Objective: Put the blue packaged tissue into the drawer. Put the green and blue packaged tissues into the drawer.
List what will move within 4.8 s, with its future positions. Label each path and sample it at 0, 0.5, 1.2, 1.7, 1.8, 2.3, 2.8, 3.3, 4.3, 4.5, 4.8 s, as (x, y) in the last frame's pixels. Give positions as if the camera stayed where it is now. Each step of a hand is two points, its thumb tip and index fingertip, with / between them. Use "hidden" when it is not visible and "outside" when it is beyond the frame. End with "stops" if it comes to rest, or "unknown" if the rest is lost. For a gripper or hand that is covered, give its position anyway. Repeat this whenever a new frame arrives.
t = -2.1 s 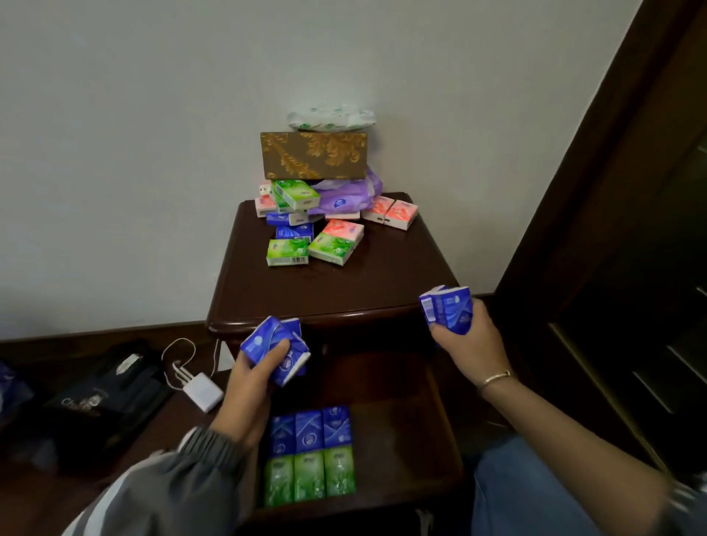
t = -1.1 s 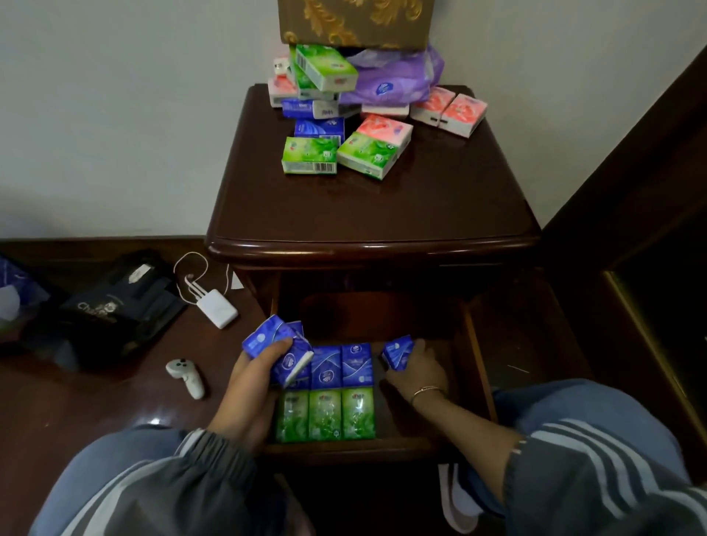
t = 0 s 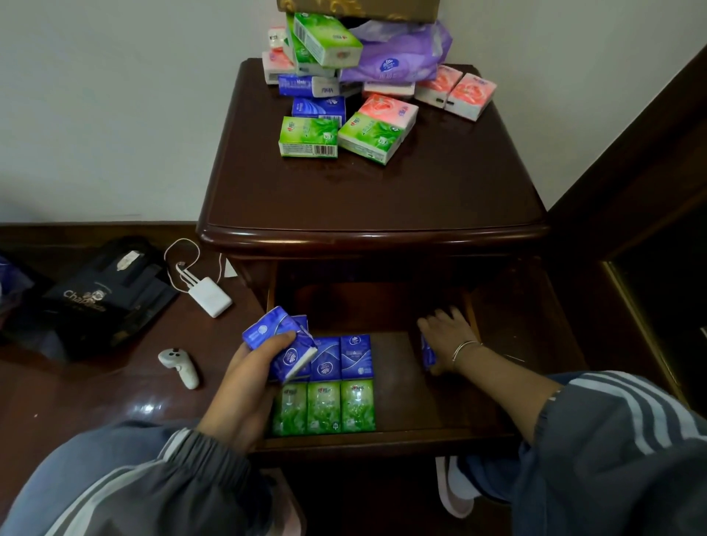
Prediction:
blue pocket tissue packs: (428, 351) (430, 352) (444, 346) (444, 346) (444, 346) (442, 347) (443, 348) (442, 348) (447, 343) stops
blue pocket tissue packs: (281, 343) (289, 343) (341, 350) (409, 357) (416, 356) (409, 345) (408, 345) (405, 343) (414, 344) stops
left hand: (295, 333)/(297, 324) (302, 336)/(301, 325) (345, 335)/(350, 328) (417, 350)/(408, 340) (424, 348)/(417, 342) (410, 335)/(382, 323) (416, 360)/(413, 314) (397, 365)/(404, 298) (409, 349)/(388, 310) (409, 334)/(410, 311) (338, 225)/(347, 190)
right hand: (428, 371)/(420, 323) (435, 375)/(420, 308) (353, 371)/(356, 350) (470, 359)/(487, 347) (466, 365)/(471, 361) (457, 360)/(462, 353) (453, 363)/(467, 353) (445, 365)/(466, 355) (461, 372)/(471, 349) (468, 353)/(466, 322) (517, 196)/(524, 168)

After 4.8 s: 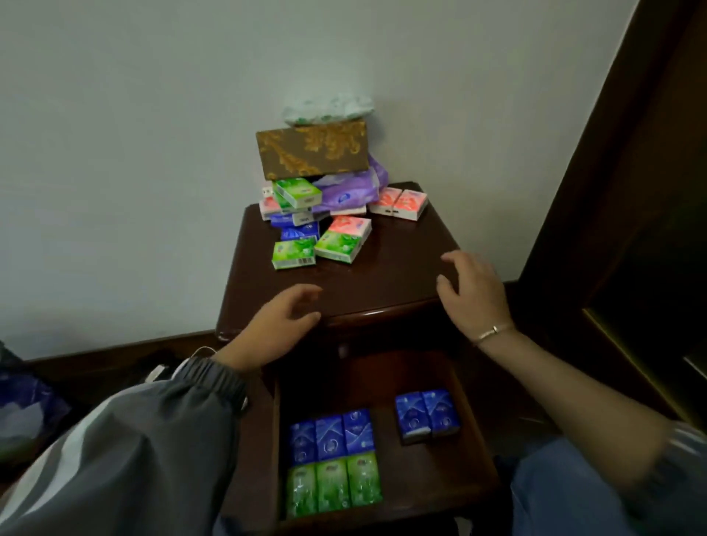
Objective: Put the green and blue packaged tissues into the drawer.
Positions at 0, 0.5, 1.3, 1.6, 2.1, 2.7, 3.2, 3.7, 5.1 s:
green pocket tissue packs: (294, 253) (294, 253) (341, 236) (358, 248) (333, 262) (274, 261) stops
green pocket tissue packs: (297, 193) (297, 193) (297, 193) (297, 193) (297, 193) (297, 193) (284, 197) (289, 197) (342, 271)
left hand: (317, 316)/(322, 290) (306, 271)/(297, 244) (338, 256)/(339, 223) (358, 267)/(347, 235) (336, 282)/(317, 264) (290, 276)/(264, 273) (288, 277)/(255, 270) stops
right hand: (442, 275)/(445, 255) (409, 271)/(422, 249) (412, 273)/(421, 250) (414, 274)/(421, 251) (412, 272)/(420, 251) (416, 271)/(417, 253) (271, 213)/(289, 182) (290, 215)/(298, 182) (339, 286)/(344, 254)

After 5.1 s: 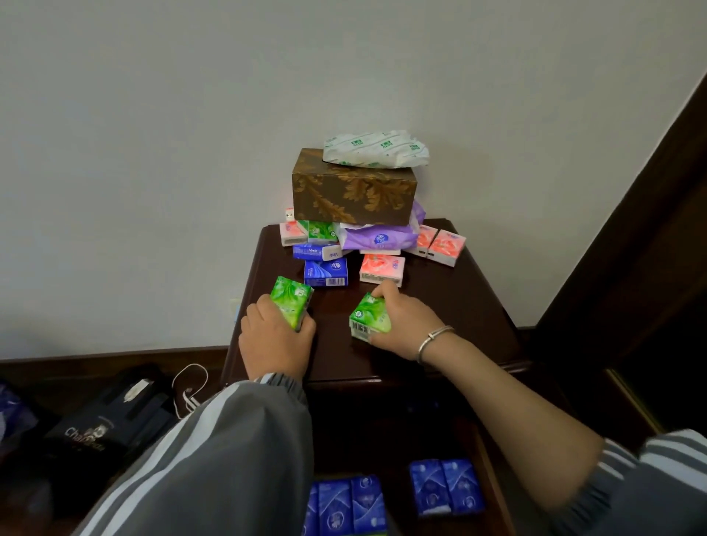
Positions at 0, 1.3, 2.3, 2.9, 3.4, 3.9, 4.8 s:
blue pocket tissue packs: (430, 487) (430, 487) (430, 487) (430, 487) (437, 480) (416, 486) (398, 480)
green pocket tissue packs: (291, 301) (285, 482) (300, 473) (395, 504) (521, 458) (516, 438) (513, 438)
green pocket tissue packs: (370, 316) outside outside outside stops
left hand: (304, 315)/(270, 304) (304, 480)/(291, 480) (319, 473)/(306, 471) (417, 520)/(390, 498) (455, 502)/(432, 432) (427, 509)/(414, 452) (464, 506)/(455, 453)
right hand: (367, 335)/(374, 296) outside/(419, 529) outside (396, 503)/(388, 510) (517, 449)/(521, 448) (516, 430)/(516, 424) (512, 430)/(514, 423)

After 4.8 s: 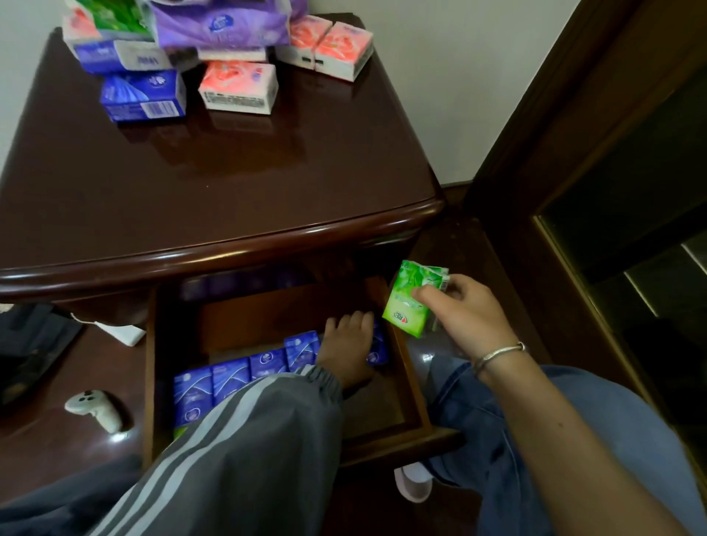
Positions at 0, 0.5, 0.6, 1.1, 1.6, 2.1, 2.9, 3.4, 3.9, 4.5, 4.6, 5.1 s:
blue pocket tissue packs: (377, 345) (341, 344) (334, 345) (334, 347) (334, 347) (332, 347) (343, 358) (339, 360) (341, 354) stops
blue pocket tissue packs: (303, 349) (303, 349) (303, 349) (303, 349) (308, 356) (312, 363) (314, 362) (314, 363) (318, 363) (319, 366) (319, 367) (313, 361)
green pocket tissue packs: (415, 297) (398, 327) (387, 344) (356, 412) (358, 409) (360, 408) (360, 408) (360, 408) (360, 409) (357, 405) (351, 406) (349, 397)
left hand: (375, 364)/(369, 317) (354, 372)/(334, 303) (341, 365)/(319, 298) (312, 394)/(297, 338) (327, 342)/(322, 306) (311, 335)/(308, 338) (308, 365)/(301, 336) (308, 369)/(301, 337) (324, 353)/(311, 317) (332, 356)/(332, 332) (318, 355)/(323, 327) (292, 353)/(312, 326)
right hand: (414, 289)/(419, 281) (396, 316)/(399, 314) (382, 334)/(385, 332) (348, 404)/(354, 404) (354, 409)/(366, 393) (327, 340)/(327, 318) (345, 359)/(346, 340) (345, 363)/(336, 338) (365, 382)/(355, 361) (351, 394)/(376, 373) (343, 398)/(362, 383) (349, 369)/(348, 383)

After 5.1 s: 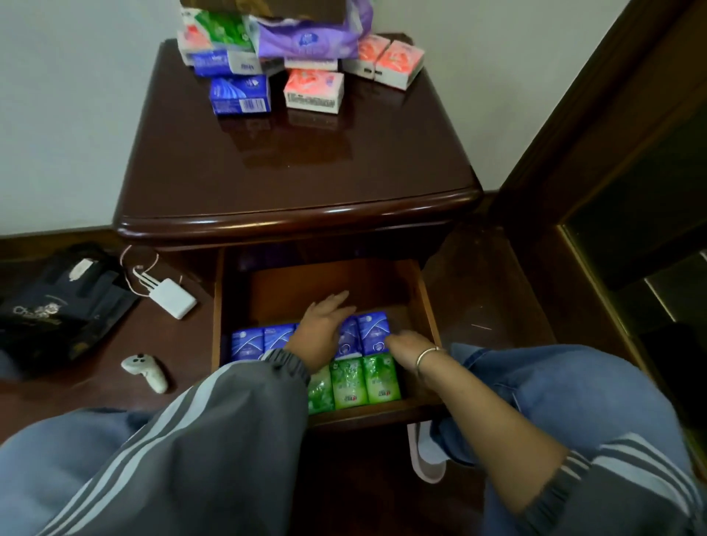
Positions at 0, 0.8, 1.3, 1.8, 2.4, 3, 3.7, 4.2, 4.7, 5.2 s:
green pocket tissue packs: (221, 28) (221, 28) (232, 46) (238, 55) (213, 53) (185, 80) (167, 112) (157, 117) (125, 137) (120, 235)
blue and white pocket tissue packs: (236, 83) (236, 83) (236, 83) (236, 83) (236, 83) (236, 83) (236, 83) (236, 83) (234, 187) (309, 190)
brown and gold tissue box: (271, 9) (271, 9) (271, 9) (271, 9) (271, 9) (271, 9) (271, 9) outside (220, 27) (220, 27)
left hand: (336, 322)/(354, 302) (186, 120)/(179, 85) (226, 43)/(205, 38) (236, 44)/(224, 49) (220, 46)/(206, 41) (189, 73)/(155, 82) (174, 115)/(128, 119) (173, 118)/(148, 118) (136, 144)/(114, 145) (113, 240)/(86, 210)
right hand: (385, 338)/(384, 350) (358, 143)/(380, 121) (361, 146)/(384, 118) (361, 145)/(384, 116) (361, 144)/(384, 116) (363, 145)/(388, 121) (369, 136)/(387, 127) outside (188, 199)/(207, 144) (281, 204)/(292, 167)

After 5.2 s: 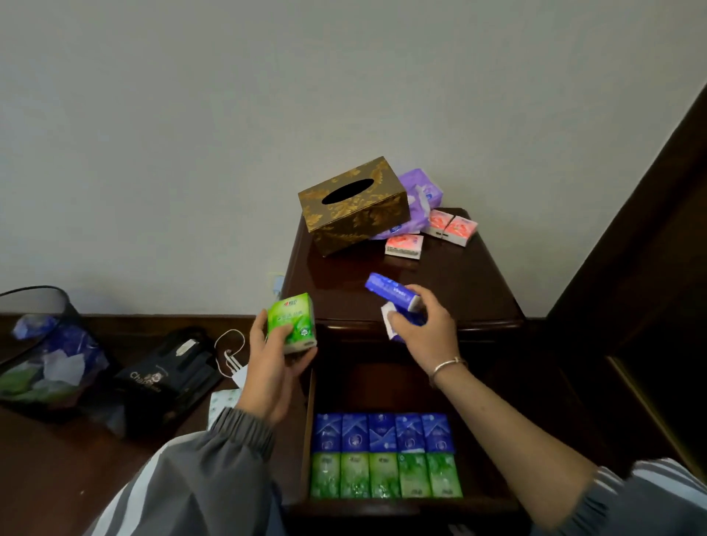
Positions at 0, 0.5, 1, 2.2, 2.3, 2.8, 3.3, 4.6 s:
green pocket tissue packs: (292, 323) (384, 427) (374, 408) (370, 408) (373, 408) (378, 412) stops
blue and white pocket tissue packs: (397, 304) (426, 440) (427, 423) (467, 422) (459, 419) (452, 419) (451, 423) (449, 425)
left hand: (287, 326)/(271, 306) (386, 403)/(403, 402) (389, 416)/(377, 391) (368, 400)/(363, 390) (370, 400)/(366, 390) (375, 403)/(373, 394) (379, 407)/(376, 397) (377, 408)/(373, 398)
right hand: (389, 314)/(399, 292) (425, 467)/(418, 413) (424, 419)/(429, 392) (462, 427)/(484, 430) (454, 423)/(477, 428) (458, 420)/(470, 428) (452, 420)/(466, 428) (464, 437)/(452, 405)

